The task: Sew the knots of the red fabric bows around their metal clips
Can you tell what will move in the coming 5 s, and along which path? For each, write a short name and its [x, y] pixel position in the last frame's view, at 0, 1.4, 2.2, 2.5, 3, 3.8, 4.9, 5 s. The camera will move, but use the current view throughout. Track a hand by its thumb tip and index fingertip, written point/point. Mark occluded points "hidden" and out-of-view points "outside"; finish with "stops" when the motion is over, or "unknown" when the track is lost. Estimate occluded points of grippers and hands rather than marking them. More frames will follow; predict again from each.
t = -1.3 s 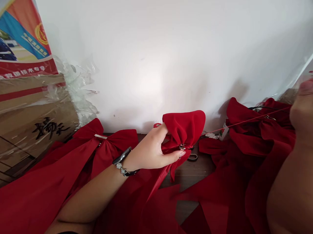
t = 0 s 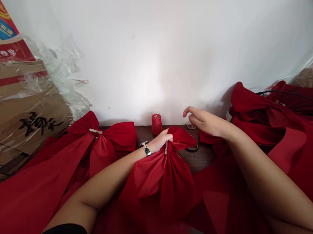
red fabric bow with metal clip: [165, 162] [167, 170] [161, 175] [161, 177] [162, 177] [166, 174] [166, 177] [166, 179]
left hand: [174, 140]/[174, 137] [180, 144]/[182, 144] [166, 152]/[159, 143] [165, 151]/[166, 149] [167, 154]/[167, 150] [172, 151]/[172, 145] [170, 156]/[168, 154] [172, 158]/[168, 156]
right hand: [189, 119]/[183, 119] [176, 148]/[171, 149] [181, 146]/[178, 143] [179, 146]/[181, 148] [182, 140]/[185, 142] [173, 128]/[175, 138] [177, 131]/[178, 139] [176, 132]/[177, 139]

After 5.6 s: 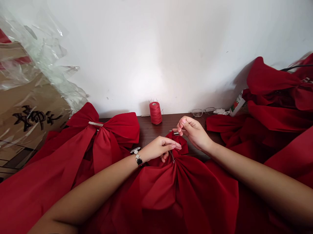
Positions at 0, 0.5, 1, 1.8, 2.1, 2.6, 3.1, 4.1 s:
red fabric bow with metal clip: [174, 170] [174, 167] [173, 164] [174, 165] [173, 165] [173, 164] [173, 165] [174, 162]
black-handled scissors: [179, 133] [179, 133] [179, 133] [191, 146] [195, 152] [185, 145] [190, 144] [199, 128]
left hand: [179, 146]/[181, 149] [175, 143]/[179, 149] [173, 141]/[176, 148] [173, 142]/[176, 148] [173, 142]/[175, 148] [172, 142]/[175, 148] [173, 142]/[176, 148] [172, 137]/[174, 141]
right hand: [181, 120]/[182, 129] [182, 145]/[176, 144] [197, 130]/[194, 127] unknown

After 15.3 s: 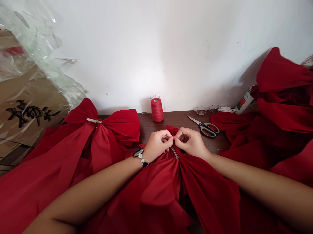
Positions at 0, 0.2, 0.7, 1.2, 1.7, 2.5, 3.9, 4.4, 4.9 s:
left hand: [173, 140]/[171, 143] [174, 139]/[171, 142] [173, 140]/[172, 143] [173, 137]/[172, 141] [171, 135]/[169, 138] [170, 135]/[169, 138] [174, 135]/[173, 129] [175, 138]/[176, 128] [174, 140]/[175, 124]
right hand: [175, 140]/[178, 142] [175, 139]/[178, 141] [175, 139]/[177, 141] [176, 138]/[178, 139] [176, 135]/[178, 137] [174, 136]/[177, 138] [174, 137]/[176, 138] [172, 139]/[175, 140] [171, 142]/[176, 132]

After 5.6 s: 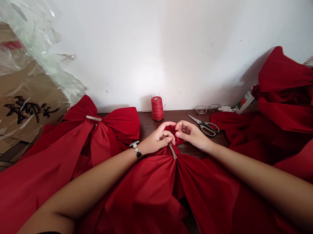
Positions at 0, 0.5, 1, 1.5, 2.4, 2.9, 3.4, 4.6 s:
left hand: [174, 137]/[175, 127] [174, 137]/[175, 127] [173, 137]/[173, 126] [171, 139]/[174, 127] [173, 139]/[173, 131] [172, 138]/[173, 136] [174, 137]/[172, 140] [174, 138]/[170, 141]
right hand: [175, 135]/[177, 131] [173, 138]/[175, 138] [174, 139]/[176, 142] [176, 140]/[177, 142] [175, 137]/[176, 140] stops

